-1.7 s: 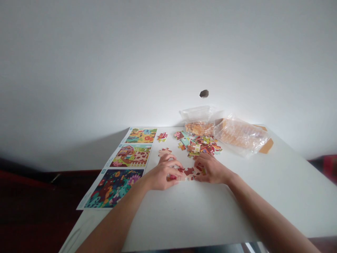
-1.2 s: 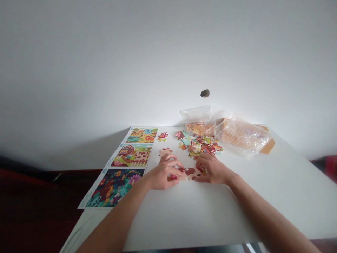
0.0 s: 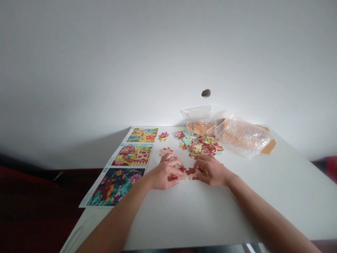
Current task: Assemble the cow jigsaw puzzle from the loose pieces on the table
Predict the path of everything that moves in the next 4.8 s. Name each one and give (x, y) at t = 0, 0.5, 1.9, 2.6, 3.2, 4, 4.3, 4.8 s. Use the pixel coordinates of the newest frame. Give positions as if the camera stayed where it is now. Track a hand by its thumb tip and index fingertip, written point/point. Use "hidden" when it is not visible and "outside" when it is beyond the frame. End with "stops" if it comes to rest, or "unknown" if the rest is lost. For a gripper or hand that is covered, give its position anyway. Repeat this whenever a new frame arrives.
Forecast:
cream cow puzzle piece with large brown patches: (166, 152) (166, 152) (171, 153) (193, 181) (191, 185) (193, 186) stops
cow puzzle piece with yellow-green edge: hidden hidden (159, 177) hidden hidden (161, 173) (162, 173) (166, 179)
left hand: (179, 180)/(185, 178) (177, 176)/(180, 175) (170, 157)/(171, 148) (173, 171)/(181, 169) (174, 172)/(182, 170) (161, 180)/(166, 164) (161, 181)/(163, 171) (170, 176)/(168, 172)
right hand: (197, 176)/(196, 171) (223, 173)/(219, 162) (197, 167)/(195, 164) (195, 173)/(199, 175) (194, 183)/(192, 175) (196, 197)/(192, 177) (196, 196)/(191, 177) (198, 195)/(193, 178)

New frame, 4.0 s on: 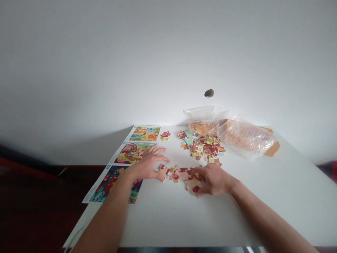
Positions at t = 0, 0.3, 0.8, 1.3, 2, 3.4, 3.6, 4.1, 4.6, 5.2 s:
cow puzzle piece with small brown spots and green edge: (197, 172) (197, 172) (197, 172) (197, 172) (197, 172) hidden hidden (194, 170) (191, 166) (191, 166)
cream cow puzzle piece with large brown patches: (194, 186) (194, 186) (195, 186) (201, 185) (197, 184) (187, 187) (187, 187) (186, 185) (184, 184) (190, 183)
cow puzzle piece with yellow-green edge: (163, 172) (163, 172) (168, 178) (170, 180) (170, 178) hidden hidden hidden hidden hidden
left hand: (162, 179)/(168, 163) (162, 180)/(164, 170) (171, 175)/(170, 171) (176, 180)/(183, 173) (174, 178)/(182, 171) (174, 179)/(182, 171) (176, 179)/(185, 175) (179, 175)/(183, 172) (177, 172)/(181, 168) (177, 171)/(183, 171)
right hand: (197, 197)/(193, 177) (197, 196)/(192, 177) (199, 195)/(194, 178) (206, 194)/(200, 179) (198, 187)/(201, 175) (188, 186)/(191, 178) (188, 186)/(190, 177) (197, 175)/(194, 168) (192, 186)/(187, 178) (193, 190)/(198, 178)

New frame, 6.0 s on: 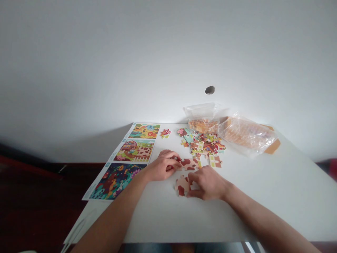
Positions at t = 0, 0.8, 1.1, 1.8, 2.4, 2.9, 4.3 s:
cream cow puzzle piece with large brown patches: (183, 186) (189, 180) (186, 178) (185, 178) stops
left hand: (176, 168)/(182, 169) (178, 170)/(182, 170) (177, 170)/(183, 167) (177, 170)/(182, 169) (178, 171)/(184, 172) (179, 171)/(184, 174) (169, 170)/(166, 164)
right hand: (188, 195)/(191, 187) (192, 191)/(190, 173) (188, 187)/(187, 170) (187, 186)/(184, 172) (189, 186)/(188, 158) (190, 186)/(183, 174) (197, 172)/(190, 170)

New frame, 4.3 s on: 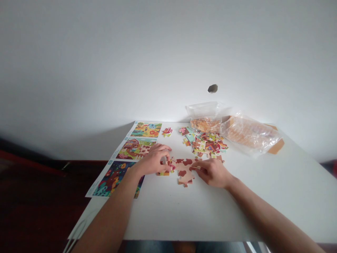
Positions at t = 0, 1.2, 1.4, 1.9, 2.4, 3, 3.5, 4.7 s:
cow puzzle piece with yellow-green edge: (164, 169) (198, 172) (198, 174) (199, 177) (197, 175) (195, 173) (193, 169) (200, 180)
left hand: (171, 169)/(168, 163) (182, 178)/(189, 170) (183, 179)/(187, 171) (186, 190)/(190, 172) (184, 186)/(188, 171) stops
right hand: (199, 171)/(192, 169) (202, 169)/(198, 168) (202, 173)/(199, 173) (204, 175)/(195, 173) (201, 174)/(193, 169) (198, 170)/(192, 163) (200, 171)/(199, 174) (200, 196)/(193, 179)

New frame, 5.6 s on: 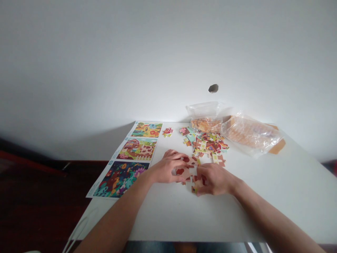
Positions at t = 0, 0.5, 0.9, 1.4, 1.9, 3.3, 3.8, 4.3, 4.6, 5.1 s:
cow puzzle piece with yellow-green edge: (198, 186) (194, 196) (178, 200) (172, 208) (174, 199) (176, 190) (191, 169) (194, 167) (196, 172) (197, 173)
left hand: (185, 182)/(192, 168) (181, 168)/(185, 164) (184, 167)/(187, 164) (185, 168)/(186, 165) (184, 166)/(186, 163) (182, 166)/(185, 166) (183, 174)/(191, 167) (183, 173)/(189, 168) (184, 173)/(189, 169) (187, 187)/(194, 166)
right hand: (197, 194)/(202, 182) (202, 190)/(198, 186) (181, 211)/(189, 198) (182, 210)/(181, 202) (180, 210)/(183, 198) (182, 199)/(182, 193) (190, 176)/(188, 162) (200, 172)/(188, 166) (196, 183)/(190, 165) (198, 185)/(191, 168)

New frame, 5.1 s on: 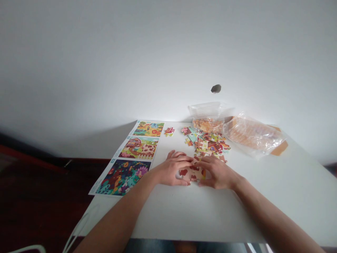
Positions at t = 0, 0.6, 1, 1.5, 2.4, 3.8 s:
left hand: (189, 187)/(196, 166) (185, 182)/(194, 168) (185, 182)/(194, 168) (185, 184)/(194, 169) (184, 186)/(191, 174) (184, 182)/(191, 175)
right hand: (200, 185)/(193, 168) (198, 178)/(193, 167) (198, 178)/(194, 168) (197, 180)/(193, 169) (202, 171)/(199, 171) (225, 156)/(224, 155)

